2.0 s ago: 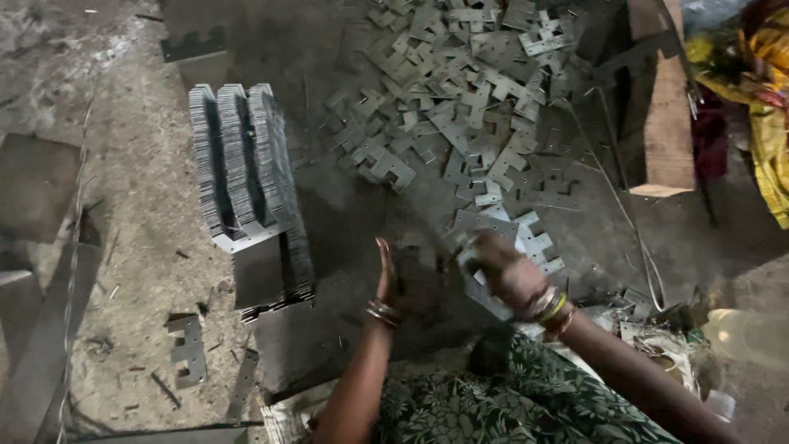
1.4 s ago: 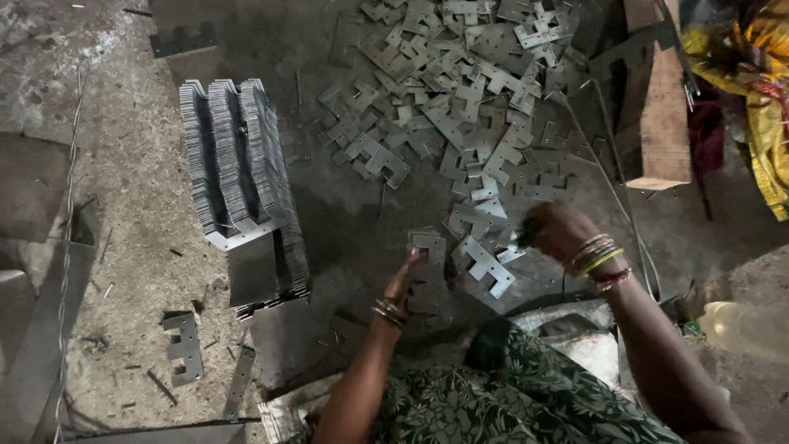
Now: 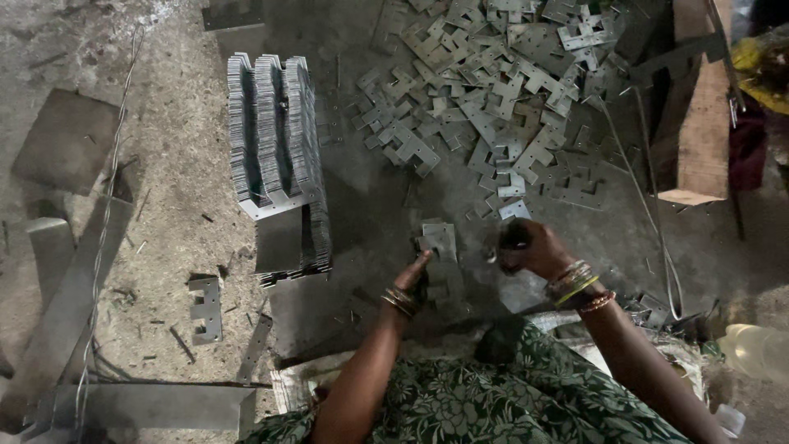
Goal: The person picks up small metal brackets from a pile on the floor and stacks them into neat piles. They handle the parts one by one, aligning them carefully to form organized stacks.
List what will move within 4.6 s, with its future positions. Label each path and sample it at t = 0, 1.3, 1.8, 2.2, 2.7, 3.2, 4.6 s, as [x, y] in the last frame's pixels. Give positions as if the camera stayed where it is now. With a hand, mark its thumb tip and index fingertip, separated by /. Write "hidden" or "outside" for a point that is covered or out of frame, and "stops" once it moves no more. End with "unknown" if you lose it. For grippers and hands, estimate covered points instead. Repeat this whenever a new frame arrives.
bunch of E-shaped metal plates: [438, 261] [430, 269] [431, 256] [436, 263] [436, 247] [438, 241] [423, 251]
left hand: [426, 243]/[441, 245] [422, 252]/[433, 251] [414, 242]/[433, 240] [415, 242]/[441, 241] [413, 232]/[432, 229] [426, 236]/[447, 237] [400, 237]/[417, 238]
right hand: [502, 248]/[507, 233] [501, 230]/[491, 212] [511, 246]/[497, 225] [515, 228]/[511, 206] [528, 183]/[546, 181] [509, 194]/[520, 191] [494, 201]/[516, 186]

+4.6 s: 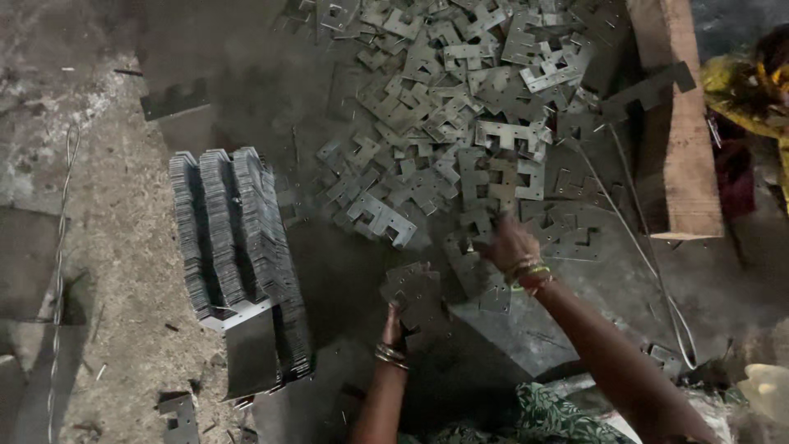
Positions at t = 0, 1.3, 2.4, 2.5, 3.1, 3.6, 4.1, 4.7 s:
bunch of E-shaped metal plates: [415, 300] [411, 298] [413, 314] [413, 316] [427, 309] [316, 271] [284, 304] [293, 274]
left hand: [389, 291]/[407, 284] [393, 294]/[419, 284] [390, 295]/[411, 285] [390, 299]/[409, 287] [397, 286]/[423, 270] [314, 310]/[308, 266] [284, 335]/[207, 284] [260, 289]/[234, 257]
right hand: [481, 243]/[501, 223] [465, 261]/[486, 233] [487, 267]/[513, 252] [491, 266]/[514, 251] [430, 289]/[430, 240] [309, 302]/[311, 251] [319, 299]/[318, 253] [303, 288]/[323, 234]

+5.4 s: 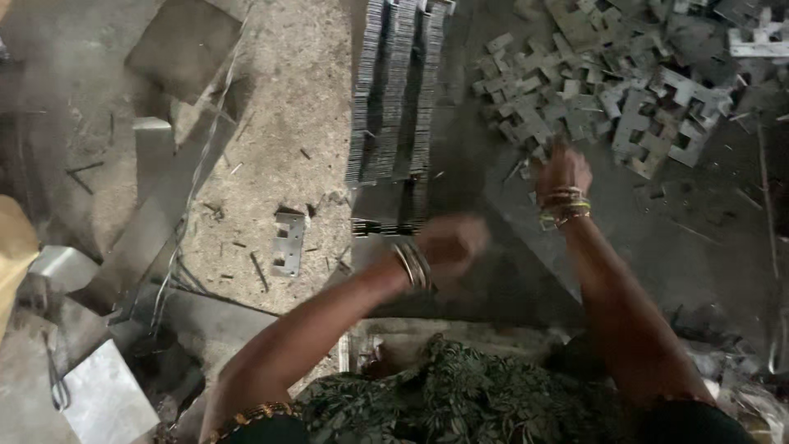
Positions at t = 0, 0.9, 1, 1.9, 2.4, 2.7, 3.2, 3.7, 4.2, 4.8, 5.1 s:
bunch of E-shaped metal plates: hidden [530, 232] [527, 233] [525, 229] [533, 220] [529, 216] [528, 220] [518, 211] [522, 224] [495, 239] [498, 238]
left hand: [468, 254]/[469, 235] [520, 215]/[516, 209] [538, 215]/[529, 206] [535, 221]/[533, 211] [549, 220]/[536, 217] [535, 219]/[525, 215] [544, 215]/[514, 204] [522, 219]/[510, 212] [530, 230]/[522, 217] [505, 226]/[500, 224] [507, 223]/[512, 221]
right hand: [515, 173]/[540, 146] [600, 201]/[603, 184] [616, 199]/[625, 183] [647, 215]/[657, 184] [645, 197]/[647, 184] [651, 204]/[649, 192] [653, 148]/[682, 131] [610, 218]/[638, 209] [614, 230]/[631, 230] [572, 183]/[566, 163] [577, 167]/[574, 146]

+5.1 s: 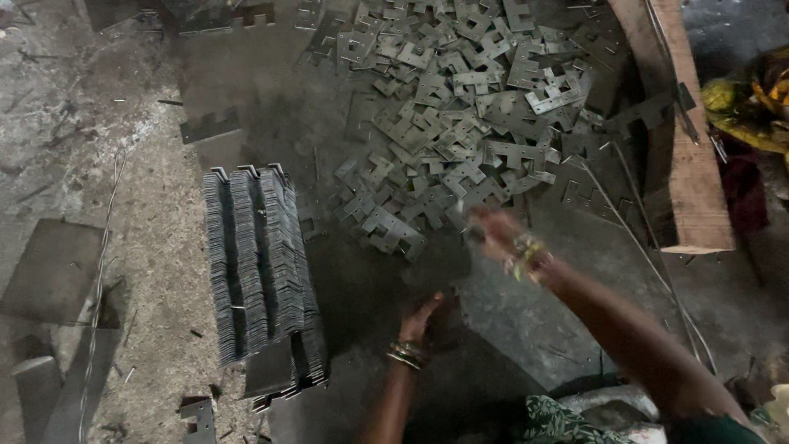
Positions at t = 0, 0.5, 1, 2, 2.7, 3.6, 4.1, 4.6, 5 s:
bunch of E-shaped metal plates: [438, 314] [441, 309] [444, 318] [438, 305] [455, 288] [465, 296] [455, 289] [441, 318] [395, 351]
shiny E-shaped metal plates: hidden hidden hidden hidden [497, 269] [545, 277] [505, 340] hidden hidden
left hand: [438, 299]/[445, 292] [427, 289]/[434, 290] [450, 298]/[440, 281] [444, 290]/[436, 285] [445, 276]/[454, 265] [454, 289]/[451, 278] [434, 273]/[442, 262] [433, 301]/[441, 290] [398, 357]/[405, 334]
right hand: [469, 234]/[461, 215] [501, 238]/[477, 227] [498, 240]/[495, 224] [494, 280]/[486, 265] [502, 278]/[499, 255] [569, 270]/[564, 249] [521, 329]/[513, 331] [481, 261]/[483, 228] [353, 229]/[332, 200]

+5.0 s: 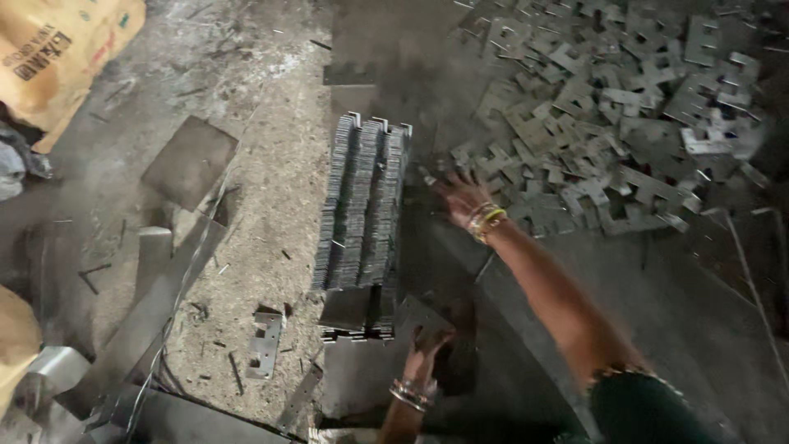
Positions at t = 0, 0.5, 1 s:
bunch of E-shaped metal plates: [438, 339] [443, 349] [456, 340]
left hand: [439, 346]/[453, 328] [452, 367]/[456, 338] [433, 326]/[453, 315]
right hand: [441, 210]/[431, 177] [467, 219]/[478, 179] [581, 286]/[594, 284]

